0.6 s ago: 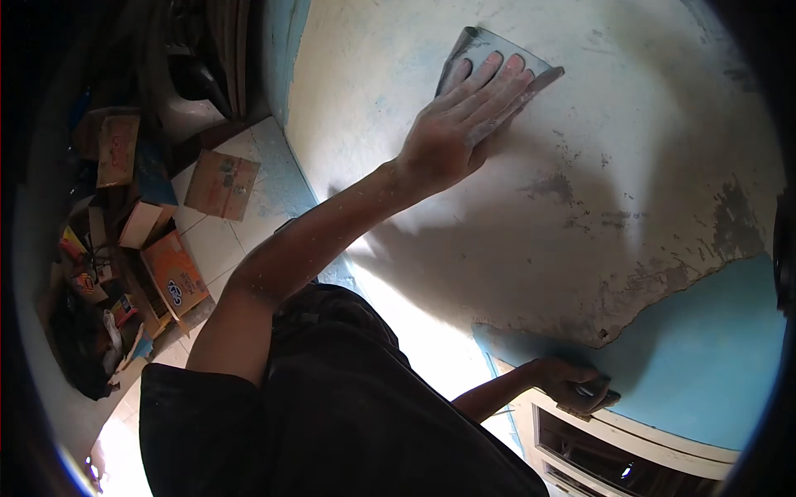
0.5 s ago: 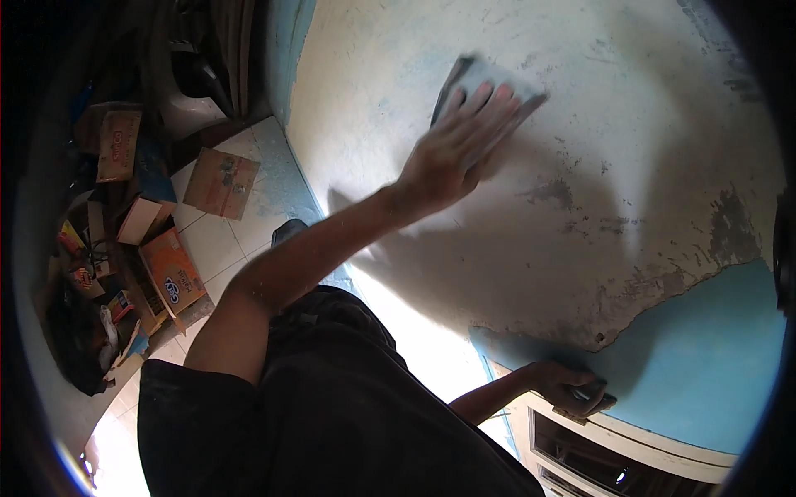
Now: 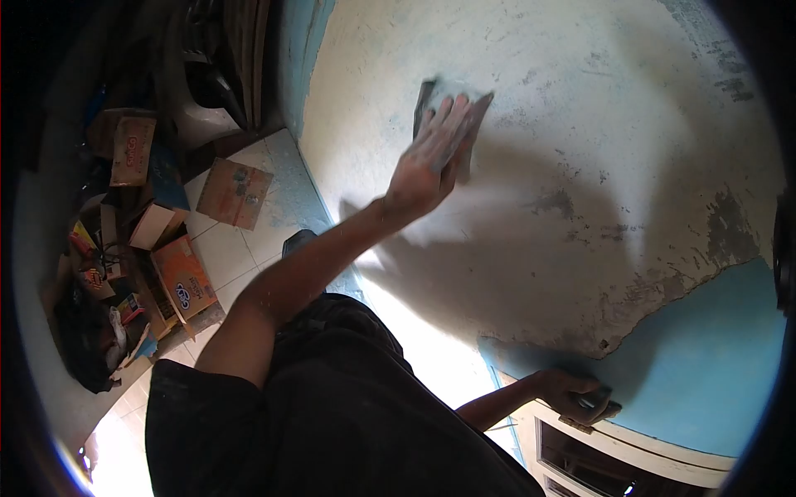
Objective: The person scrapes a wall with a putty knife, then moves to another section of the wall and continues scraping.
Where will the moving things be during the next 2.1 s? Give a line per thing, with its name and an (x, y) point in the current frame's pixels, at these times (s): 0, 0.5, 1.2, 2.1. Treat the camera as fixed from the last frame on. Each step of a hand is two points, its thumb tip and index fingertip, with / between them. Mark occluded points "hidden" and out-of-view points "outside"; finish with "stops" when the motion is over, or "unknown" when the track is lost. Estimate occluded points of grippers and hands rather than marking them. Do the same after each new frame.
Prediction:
gray sandpaper sheet: (449, 114) (436, 133) (404, 56) (344, 40)
left hand: (459, 147)/(472, 109) (445, 162)/(452, 123) (417, 80)/(413, 40) (364, 58)/(353, 26)
right hand: (601, 385)/(611, 396) (599, 388)/(612, 395) (622, 395)/(626, 415) (596, 82)/(621, 111)

